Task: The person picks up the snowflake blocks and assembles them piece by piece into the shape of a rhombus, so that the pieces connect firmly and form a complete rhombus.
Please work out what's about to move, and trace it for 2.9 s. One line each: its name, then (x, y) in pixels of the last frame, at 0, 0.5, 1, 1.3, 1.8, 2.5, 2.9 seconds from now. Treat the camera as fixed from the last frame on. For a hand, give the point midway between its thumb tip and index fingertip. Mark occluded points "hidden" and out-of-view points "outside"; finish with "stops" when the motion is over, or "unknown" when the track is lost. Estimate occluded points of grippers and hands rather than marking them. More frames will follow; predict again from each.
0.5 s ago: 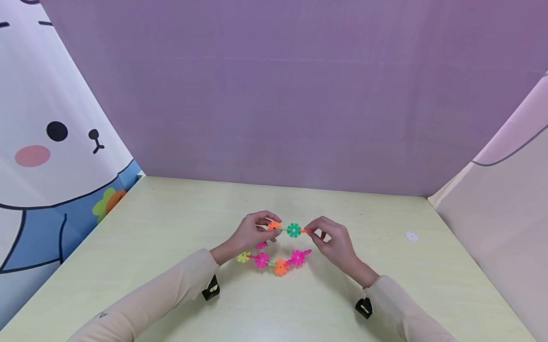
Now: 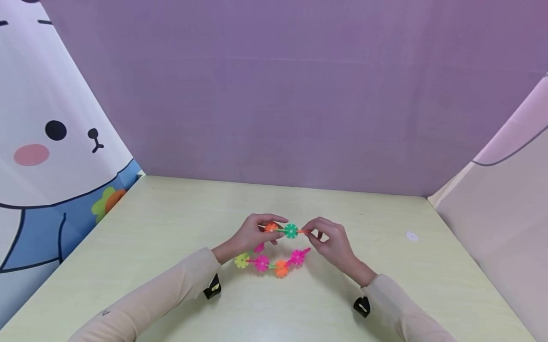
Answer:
right hand: (303, 233) (300, 235) (298, 237) (297, 236) (297, 234) (324, 235) (353, 234)

